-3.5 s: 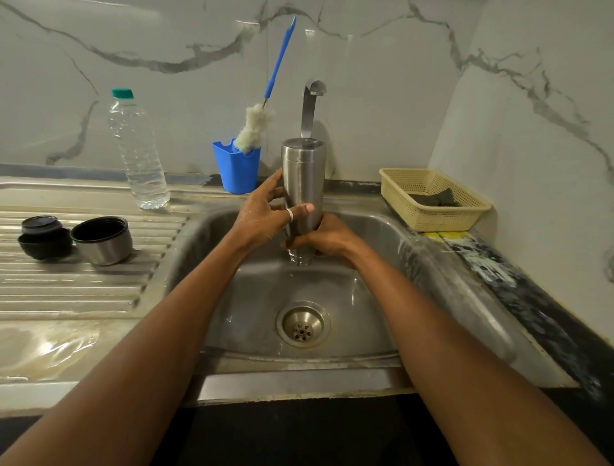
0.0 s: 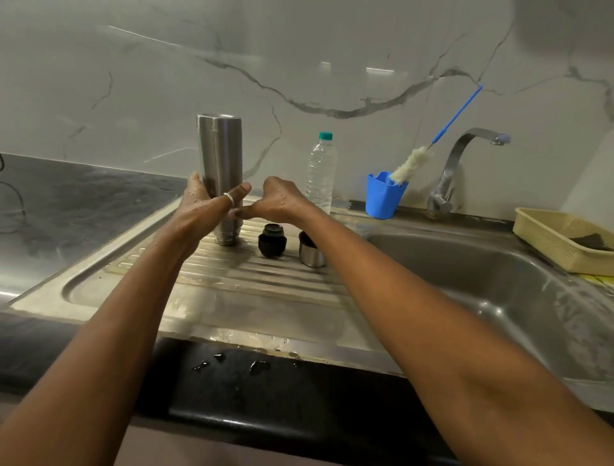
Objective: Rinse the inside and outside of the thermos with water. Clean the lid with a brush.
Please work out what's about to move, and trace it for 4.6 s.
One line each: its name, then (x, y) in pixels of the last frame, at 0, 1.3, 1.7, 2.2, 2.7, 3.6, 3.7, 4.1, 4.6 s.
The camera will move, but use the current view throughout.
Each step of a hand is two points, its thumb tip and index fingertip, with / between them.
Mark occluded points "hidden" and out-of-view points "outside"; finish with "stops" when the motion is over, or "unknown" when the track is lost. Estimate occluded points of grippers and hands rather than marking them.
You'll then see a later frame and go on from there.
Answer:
black thermos stopper lid: (272, 241) (424, 210) (412, 225) (409, 227) (409, 228) (411, 228) (411, 229) (411, 228) (400, 229)
blue and white bottle brush: (424, 152) (424, 152) (425, 153) (421, 140) (443, 122) (448, 128) (461, 128) (528, 171) (511, 220)
left hand: (250, 184)/(210, 177) (427, 217)/(416, 205) (414, 229)/(402, 229) (413, 230)/(396, 227) (414, 230)/(393, 223) (415, 231)/(397, 219) (415, 231)/(397, 218) (413, 231)/(403, 221) (395, 219)/(394, 222)
right hand: (232, 210)/(262, 203) (427, 192)/(424, 206) (410, 167)/(419, 172) (412, 143)/(419, 145) (435, 123)/(443, 121) (439, 132)/(443, 131) (449, 132)/(451, 131) (507, 180)/(523, 164) (499, 211)/(509, 214)

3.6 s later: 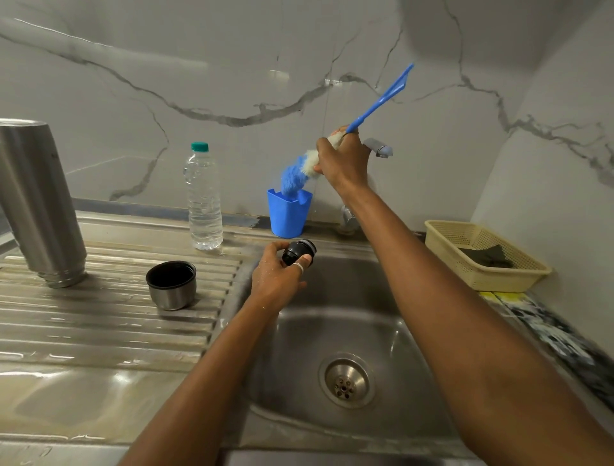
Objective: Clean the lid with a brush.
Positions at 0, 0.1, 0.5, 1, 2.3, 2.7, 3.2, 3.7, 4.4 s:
black thermos stopper lid: (298, 253) (298, 253) (296, 253) (285, 255) (297, 261) (306, 263) (292, 259) (300, 267) (299, 262)
blue and white bottle brush: (339, 138) (351, 138) (407, 187) (395, 242) (383, 249) (376, 251) (386, 244) (371, 258) (389, 246)
left hand: (304, 256)/(288, 241) (304, 256)/(288, 240) (301, 256)/(292, 245) (281, 243)/(285, 245) (293, 253)/(291, 253) (304, 257)/(304, 256) (282, 244)/(289, 247) (292, 252)/(297, 254) (290, 253)/(295, 251)
right hand: (322, 142)/(331, 141) (330, 143)/(337, 142) (380, 198)/(394, 180) (378, 233)/(386, 238) (369, 242)/(360, 242) (362, 244)/(357, 248) (372, 236)/(367, 241) (354, 252)/(351, 254) (374, 240)/(371, 243)

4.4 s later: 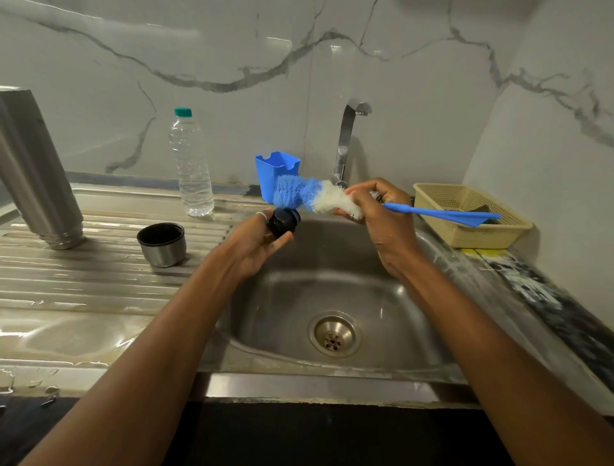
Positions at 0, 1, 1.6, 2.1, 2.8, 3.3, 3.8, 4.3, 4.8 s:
black thermos stopper lid: (283, 222) (286, 223) (278, 231) (289, 232) (280, 231) (280, 233) (289, 229) (279, 232) (291, 240)
blue and white bottle brush: (367, 203) (350, 213) (357, 216) (345, 219) (358, 212) (356, 213) (363, 209) (362, 211) (351, 222)
left hand: (275, 214)/(281, 213) (278, 206)/(280, 218) (273, 211)/(272, 222) (282, 214)/(280, 223) (274, 213)/(273, 222) (274, 214)/(274, 224) (295, 224)/(290, 227) (282, 217)/(281, 225) (291, 223)/(284, 231)
right hand: (351, 195)/(348, 198) (334, 207)/(335, 211) (338, 211)/(340, 217) (330, 217)/(331, 221) (338, 207)/(341, 212) (333, 210)/(337, 214) (343, 203)/(345, 208) (338, 206)/(344, 212) (330, 222)/(333, 222)

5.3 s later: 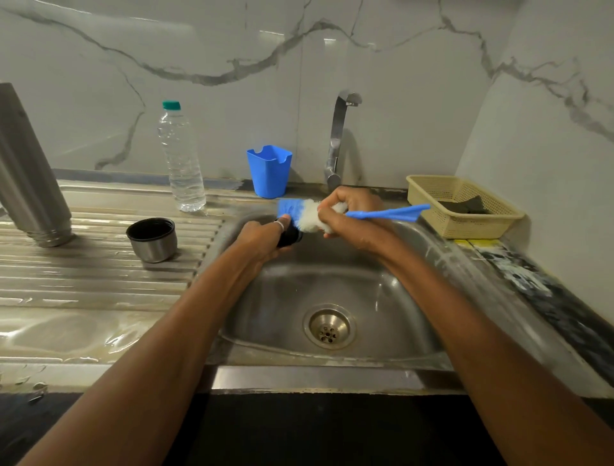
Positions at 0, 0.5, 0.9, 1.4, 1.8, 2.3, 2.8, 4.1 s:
blue and white bottle brush: (338, 214) (353, 199) (343, 214) (343, 211) (346, 209) (351, 207) (353, 204) (332, 218)
left hand: (286, 216)/(277, 228) (279, 212)/(276, 223) (283, 210)/(275, 227) (287, 211)/(277, 227) (282, 214)/(275, 228) (281, 212)/(279, 220) (291, 211)/(287, 217) (271, 212)/(266, 221)
right hand: (323, 214)/(322, 214) (331, 197)/(332, 201) (324, 211)/(324, 213) (324, 208)/(326, 211) (327, 204)/(329, 212) (331, 204)/(332, 209) (330, 201)/(333, 205) (314, 218)/(315, 219)

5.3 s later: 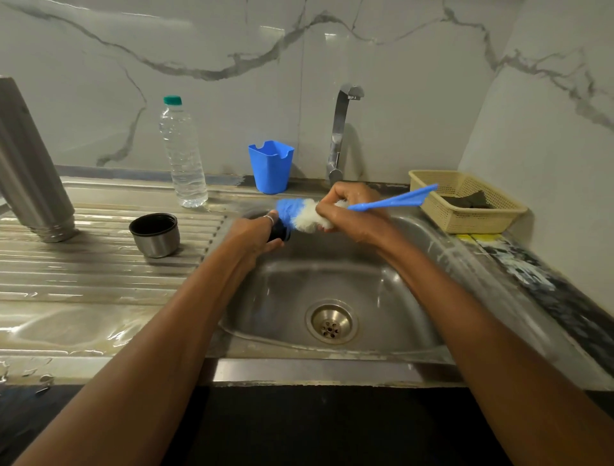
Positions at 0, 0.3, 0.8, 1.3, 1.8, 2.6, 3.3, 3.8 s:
blue and white bottle brush: (340, 210) (340, 210) (334, 213) (347, 200) (351, 199) (351, 202) (351, 194) (340, 206)
left hand: (277, 210)/(270, 222) (277, 211)/(271, 222) (283, 213)/(276, 224) (277, 208)/(269, 221) (280, 211)/(276, 217) (287, 207)/(283, 217) (282, 202)/(281, 211) (273, 205)/(272, 217)
right hand: (317, 210)/(323, 213) (317, 212)/(321, 213) (313, 212)/(317, 214) (324, 201)/(327, 205) (329, 200)/(330, 205) (330, 201)/(329, 204) (328, 195)/(333, 197) (321, 208)/(325, 210)

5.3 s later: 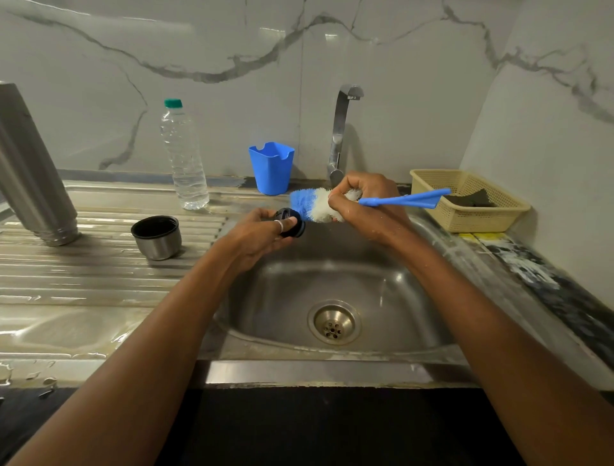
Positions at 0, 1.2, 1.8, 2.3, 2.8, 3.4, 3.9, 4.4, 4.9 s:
black thermos stopper lid: (290, 223) (287, 220) (269, 217) (258, 208) (269, 212) (254, 212) (262, 211) stops
blue and white bottle brush: (351, 202) (339, 205) (360, 182) (347, 190) (341, 201) (332, 206) (337, 207) (336, 202) (321, 212)
left hand: (293, 222)/(283, 218) (289, 207)/(290, 220) (262, 205)/(262, 211) (250, 207)/(269, 207) (256, 199)/(268, 204) (247, 204)/(259, 202) (255, 205)/(267, 201) stops
right hand: (334, 201)/(332, 203) (321, 204)/(323, 207) (336, 177)/(337, 184) (324, 181)/(318, 177) (321, 195)/(318, 197) (309, 198)/(310, 203) (318, 200)/(321, 206) (319, 194)/(320, 199) (298, 204)/(300, 205)

